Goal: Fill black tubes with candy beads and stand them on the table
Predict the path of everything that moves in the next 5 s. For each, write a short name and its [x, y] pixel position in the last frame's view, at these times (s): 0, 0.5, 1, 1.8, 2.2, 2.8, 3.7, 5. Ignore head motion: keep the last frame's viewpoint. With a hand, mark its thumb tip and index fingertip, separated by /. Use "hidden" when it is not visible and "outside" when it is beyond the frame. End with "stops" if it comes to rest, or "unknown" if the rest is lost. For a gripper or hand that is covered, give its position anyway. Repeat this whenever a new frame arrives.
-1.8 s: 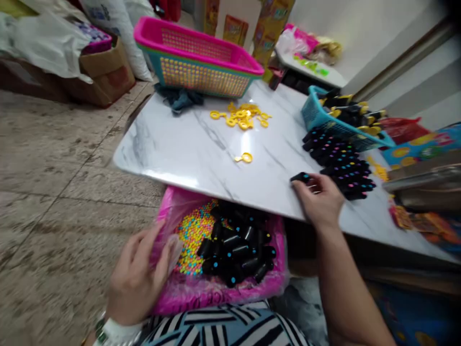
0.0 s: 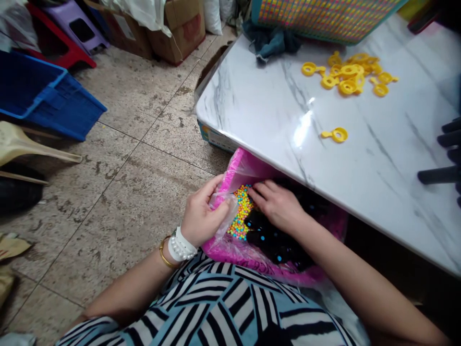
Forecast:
pink plastic-lined basket of candy beads: [272, 221] [274, 222] [277, 233] [271, 231] [278, 228] [280, 230] [271, 230] [281, 231]
black tube with blue dot: [252, 199] [271, 212] [250, 210] [433, 199] [453, 187] stops
black tube with yellow dot: hidden hidden hidden [270, 206] [270, 206] [248, 216] outside outside
left hand: [230, 201]/[228, 177] [227, 199]/[226, 181] [225, 213]/[224, 191] [231, 206]/[221, 183] [228, 210]/[223, 187] [228, 211]/[229, 190] [231, 208]/[222, 186] [232, 213]/[230, 189]
right hand: [258, 199]/[247, 193] [267, 216]/[259, 203] [251, 214]/[243, 206] [424, 200]/[435, 202] [312, 220]/[301, 211] [252, 218]/[243, 213] [442, 206]/[436, 219] [265, 216]/[255, 209]

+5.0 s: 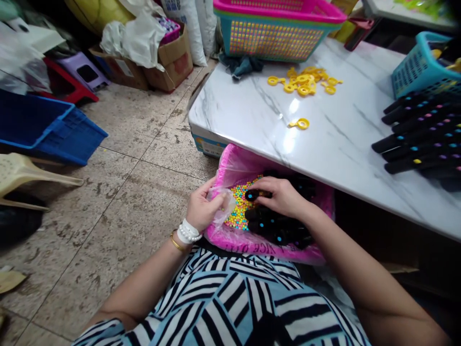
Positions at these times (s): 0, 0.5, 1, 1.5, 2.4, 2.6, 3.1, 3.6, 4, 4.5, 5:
black tube with blue dot: [252, 195] [251, 205] [252, 201] [241, 207] [396, 157] [393, 142] hidden hidden hidden hidden hidden
black tube with blue dot: hidden hidden hidden hidden hidden hidden hidden hidden [256, 214] [244, 205] [243, 206]
left hand: [226, 196]/[224, 178] [221, 192]/[221, 180] [216, 189]/[218, 179] [220, 191]/[220, 178] unknown
right hand: [257, 199]/[247, 193] [249, 211]/[242, 201] [255, 205]/[246, 197] [246, 209]/[236, 207] [387, 159]/[391, 168] [389, 149]/[385, 163] [361, 143]/[354, 125] [359, 136]/[351, 130] [272, 214]/[263, 207] [254, 202]/[244, 195] [252, 205]/[242, 201]

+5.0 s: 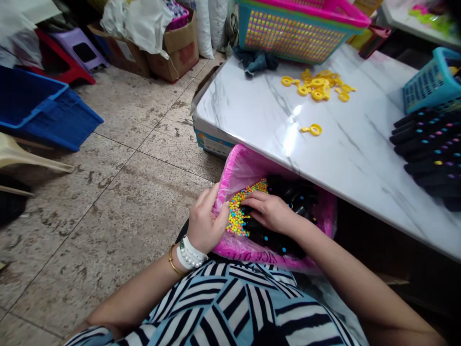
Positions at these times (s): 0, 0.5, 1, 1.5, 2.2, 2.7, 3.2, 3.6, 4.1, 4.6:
pink plastic-lined basket of candy beads: [274, 210] [278, 212] [275, 212] [279, 212] [267, 217] [274, 213] [277, 210] stops
black tube with blue dot: [246, 209] [260, 199] [272, 207] [255, 203] [417, 177] [419, 171] stops
right hand: [255, 208]/[246, 203] [263, 203]/[254, 198] [271, 213]/[267, 202] [261, 207]/[253, 203] [410, 176]/[417, 187] [328, 211]/[326, 209] [266, 211]/[273, 215] [261, 202]/[251, 194] [247, 208]/[246, 195] [261, 203]/[252, 193]

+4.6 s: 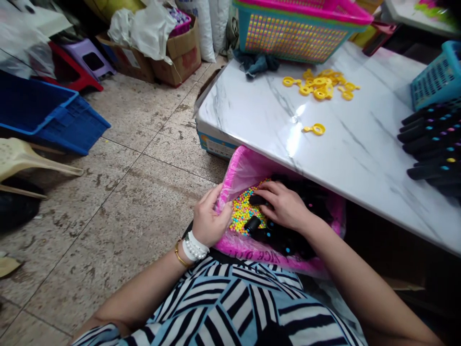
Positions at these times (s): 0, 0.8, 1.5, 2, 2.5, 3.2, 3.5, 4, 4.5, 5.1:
pink plastic-lined basket of candy beads: [279, 213] [277, 212] [279, 213] [269, 215] [271, 213] [275, 211] [275, 212] [276, 212] [275, 214] [269, 212]
black tube with blue dot: [257, 200] [248, 210] [246, 210] [362, 184] [412, 167] stops
black tube with blue dot: hidden hidden hidden [255, 222] [255, 222] [247, 223] [248, 213] [281, 216] [345, 206] [413, 194]
right hand: [263, 204]/[254, 194] [252, 214]/[242, 207] [252, 214]/[243, 208] [361, 194]/[370, 183] [384, 180]/[378, 188] [254, 222]/[252, 219] [253, 210]/[250, 210] [284, 222]/[282, 209] [347, 210]/[348, 196] [391, 199]/[412, 191]

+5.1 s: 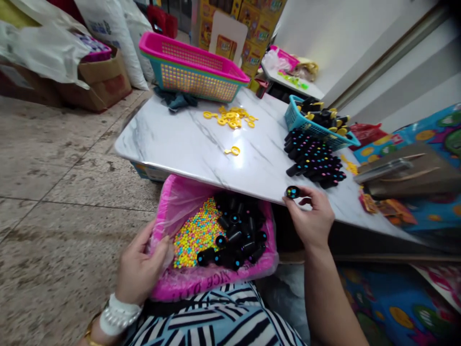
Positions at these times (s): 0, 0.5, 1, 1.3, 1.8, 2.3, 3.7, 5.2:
black tube with blue dot: [293, 192] [301, 177] stops
black tube with blue dot: hidden hidden [221, 245] [209, 236] [199, 246] [308, 190] [298, 190] hidden
black tube with blue dot: hidden hidden hidden hidden hidden hidden [204, 239] [312, 188]
right hand: [286, 198]/[294, 190] [300, 179]/[304, 188] [230, 238]/[223, 232] [211, 242]/[210, 236] [205, 251]/[200, 239] [308, 190]/[318, 184] [212, 241]/[205, 232] [268, 213]/[274, 208]

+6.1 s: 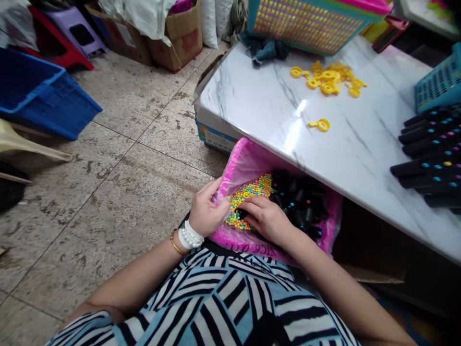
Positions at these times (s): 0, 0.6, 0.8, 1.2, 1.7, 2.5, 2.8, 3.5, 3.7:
black tube with blue dot: [243, 213] [349, 201] [435, 208] [436, 194] [436, 194] [436, 194] [436, 194] hidden hidden
black tube with blue dot: hidden [270, 228] [270, 228] [270, 228] [266, 230] [264, 216] [310, 204] [430, 195] [430, 195]
right hand: [243, 216]/[237, 211] [337, 208]/[347, 198] [417, 208]/[428, 209] [425, 204]/[420, 217] [268, 231]/[259, 221] [261, 224]/[259, 211] [302, 208]/[307, 195] [402, 203]/[429, 210] [296, 228]/[292, 218]

